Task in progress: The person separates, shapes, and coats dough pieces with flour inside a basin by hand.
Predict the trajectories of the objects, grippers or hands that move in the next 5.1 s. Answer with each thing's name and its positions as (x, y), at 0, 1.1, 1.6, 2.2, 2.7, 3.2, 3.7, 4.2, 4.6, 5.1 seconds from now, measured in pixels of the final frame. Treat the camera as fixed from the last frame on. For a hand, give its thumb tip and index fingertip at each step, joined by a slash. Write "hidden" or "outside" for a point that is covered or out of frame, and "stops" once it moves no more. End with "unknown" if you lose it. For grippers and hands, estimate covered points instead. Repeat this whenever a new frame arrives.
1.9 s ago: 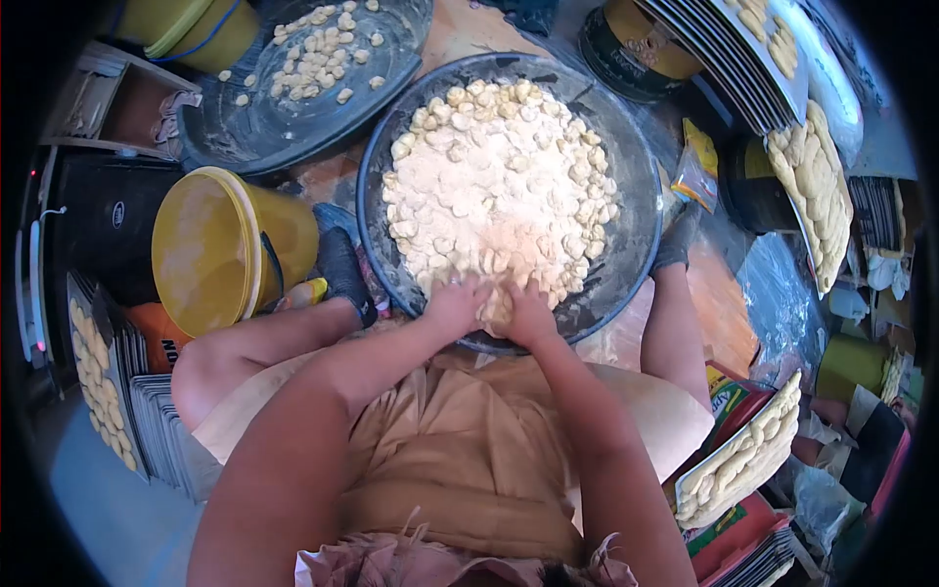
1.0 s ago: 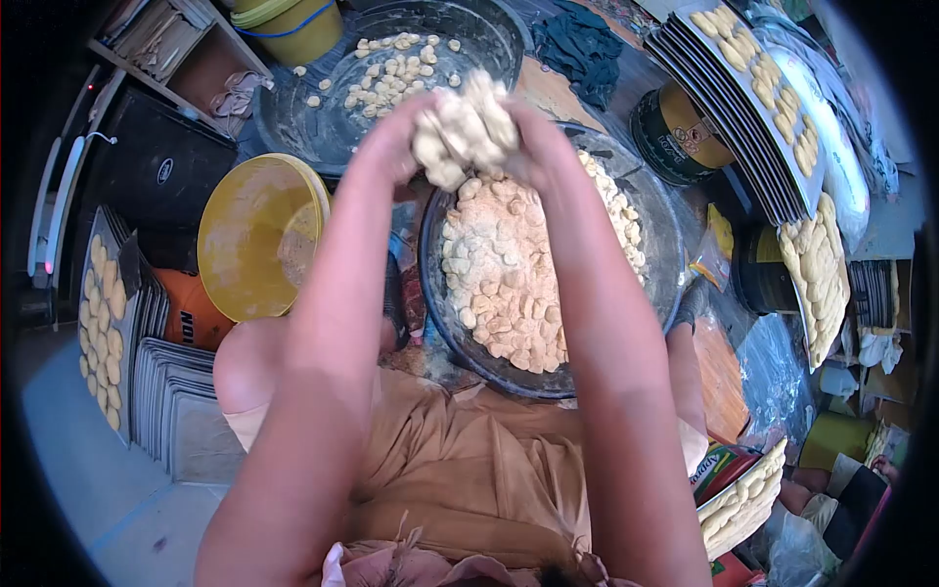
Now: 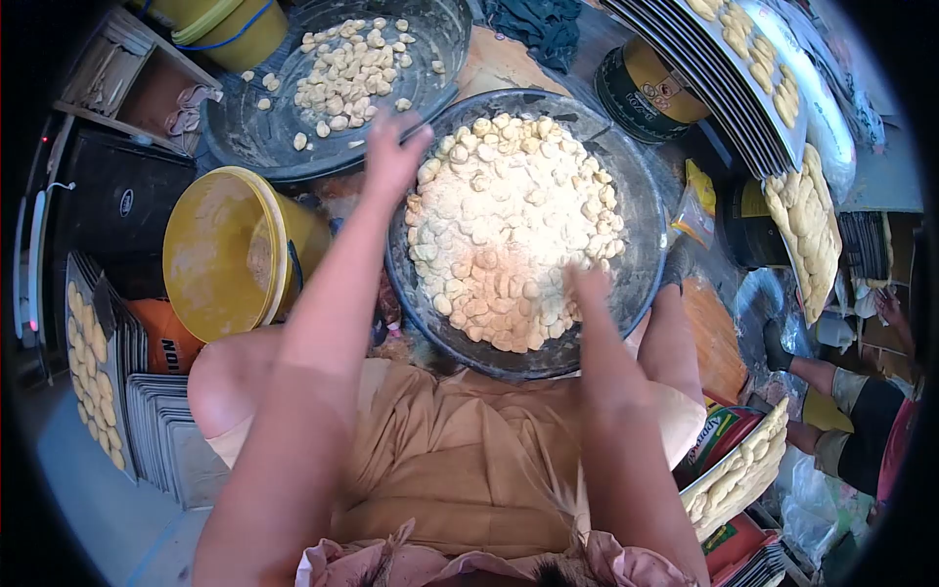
handful of floured dough pieces: hidden hidden (504, 334) (512, 326) (510, 328) (500, 324) (490, 321) (501, 323) stops
left hand: (429, 131)/(412, 117) (494, 316)/(472, 286) (497, 298)/(472, 281) (500, 319)/(488, 291) (506, 324)/(498, 308) (481, 309)/(473, 297) (487, 297)/(476, 301) (509, 288)/(510, 288) (516, 282)/(510, 273) (497, 259)/(504, 247)
right hand: (569, 264)/(592, 264) (565, 285)/(573, 276) (509, 318)/(521, 304) (532, 303)/(553, 288) (525, 313)/(558, 299) (519, 299)/(547, 280) (486, 358)/(517, 310) (520, 288)/(522, 278) (527, 289)/(528, 275) (548, 266)/(554, 255)

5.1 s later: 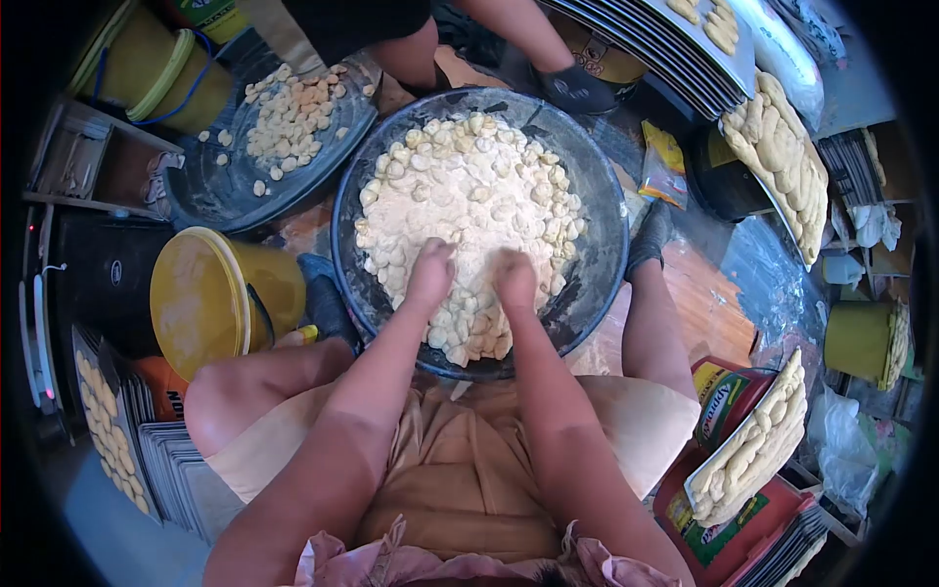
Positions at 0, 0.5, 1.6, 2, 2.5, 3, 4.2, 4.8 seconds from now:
handful of floured dough pieces: (469, 323) (460, 322) (464, 319) (473, 299) (431, 280) (255, 133) hidden hidden
left hand: (448, 264)/(454, 250) (462, 295)/(454, 274) (453, 348)/(461, 292) (467, 326)/(465, 285) (419, 292)/(413, 259) (217, 141)/(231, 136) (387, 222)/(389, 233) (388, 204)/(371, 212)
right hand: (502, 260)/(507, 248) (463, 316)/(483, 288) (474, 344)/(479, 289) (478, 323)/(488, 281) (437, 288)/(441, 254) (294, 104)/(311, 82) (497, 296)/(519, 290) (526, 255)/(560, 244)

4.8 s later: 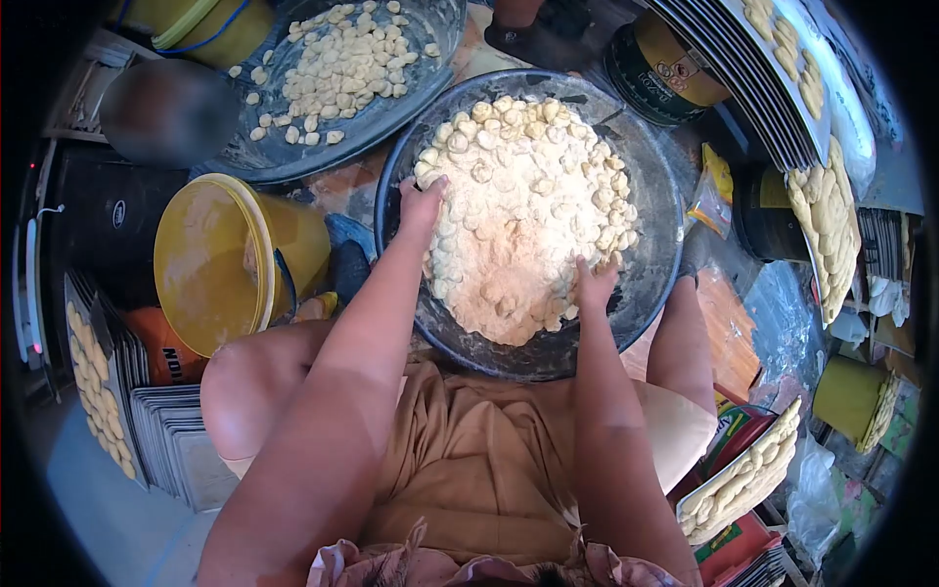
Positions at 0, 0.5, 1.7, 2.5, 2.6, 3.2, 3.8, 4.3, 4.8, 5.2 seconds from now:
clump of pale dough: hidden hidden hidden (535, 340) (538, 327) (563, 313) (542, 397) (548, 366) (533, 353) (535, 372)
left hand: (445, 179)/(421, 182) (475, 193)/(457, 173) (485, 287)/(465, 266) (514, 339)/(514, 315) (529, 325)/(532, 304) (566, 322)/(568, 276) (553, 401)/(549, 357) (534, 324)/(555, 317) (550, 329)/(530, 282) (551, 335)/(555, 313)
right hand: (577, 259)/(611, 253) (608, 216)/(638, 203) (483, 319)/(489, 299) (565, 336)/(569, 300) (552, 339)/(556, 306) (585, 334)/(586, 296) (615, 342)/(607, 307) (575, 380)/(574, 325) (613, 309)/(612, 280) (592, 329)/(596, 274)

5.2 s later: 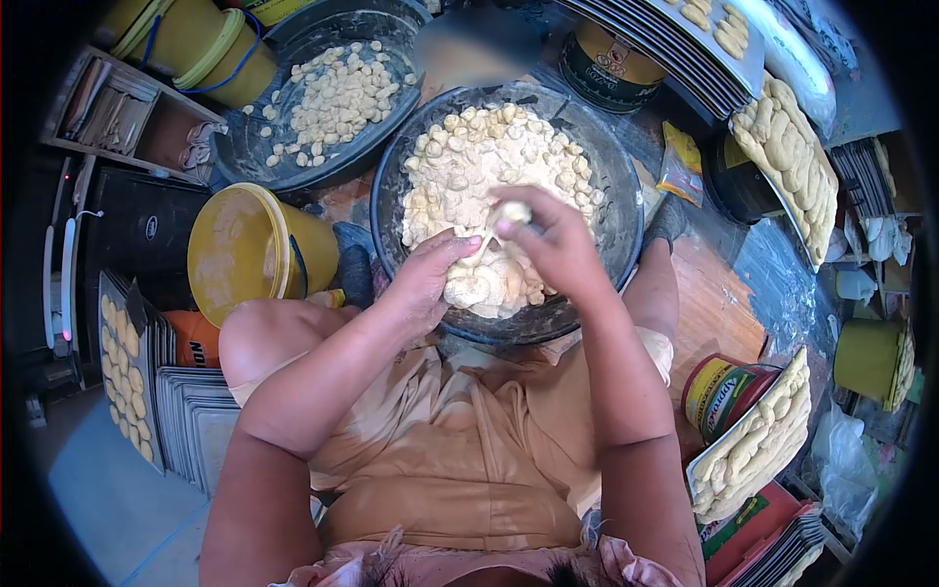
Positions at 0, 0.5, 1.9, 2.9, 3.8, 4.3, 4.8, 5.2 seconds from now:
clump of pale dough: (469, 273) (477, 260) (476, 248) (467, 255) (463, 225) (455, 226) (417, 223) (441, 219)
left hand: (474, 238)/(488, 235) (475, 218)/(502, 231) (481, 221)/(493, 215) (465, 211)/(488, 207) (462, 222)/(456, 206) (449, 219)/(441, 206) (414, 198)/(418, 192) (432, 207)/(438, 189)
right hand: (503, 228)/(497, 187) (491, 231)/(493, 222) (549, 182)/(541, 168) (513, 208)/(516, 176) (475, 239)/(477, 206) (480, 219)/(479, 208) (513, 190)/(513, 174) (461, 231)/(463, 209)

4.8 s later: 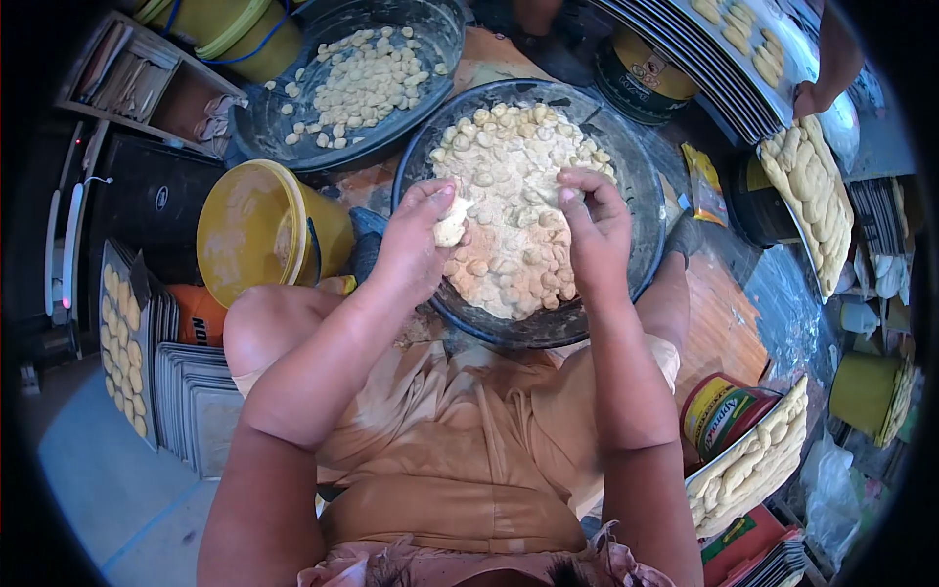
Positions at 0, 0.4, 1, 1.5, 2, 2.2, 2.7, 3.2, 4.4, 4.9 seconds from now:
clump of pale dough: (450, 220) (477, 218) (448, 214) hidden hidden hidden hidden hidden hidden hidden
small lump of pale dough: hidden hidden hidden hidden hidden hidden hidden hidden (457, 239) (475, 228)
left hand: (451, 194)/(454, 187) (469, 205)/(475, 187) (468, 207)/(469, 192) (425, 201)/(431, 193) (396, 207)/(405, 204) (395, 204)/(404, 202) (401, 222)/(409, 218) (415, 222)/(421, 219) (452, 201)/(471, 208) (471, 206)/(470, 202)
right hand: (554, 198)/(556, 181) (498, 234)/(502, 211) (563, 204)/(558, 181) (496, 233)/(510, 207) (494, 178)/(514, 151) (435, 227)/(450, 197) (545, 233)/(571, 216) (445, 248)/(445, 224) (524, 205)/(523, 192) (499, 226)/(495, 215)

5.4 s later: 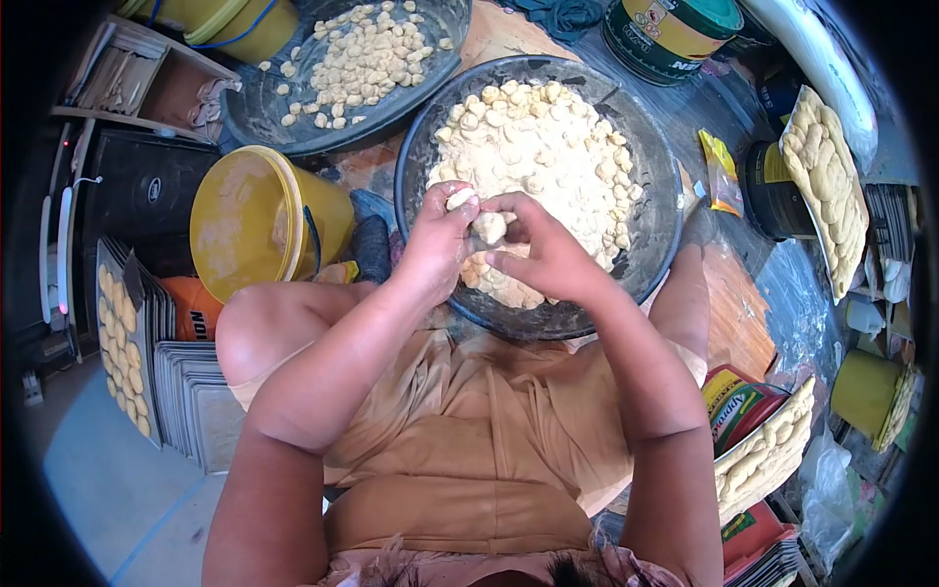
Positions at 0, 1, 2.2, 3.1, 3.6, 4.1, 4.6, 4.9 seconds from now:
left hand: (472, 194)/(467, 186) (473, 203)/(474, 210) (477, 208)/(478, 210) (474, 213)/(463, 203) (474, 223)/(473, 217) (462, 217)/(459, 216) (454, 205)/(443, 197) (463, 214)/(440, 201)
right hand: (501, 248)/(494, 214) (501, 224)/(511, 191) (498, 277)/(489, 264) (473, 240)/(465, 236) (517, 225)/(512, 210) (468, 295)/(480, 266) (552, 269)/(577, 256) (569, 260)/(602, 250)

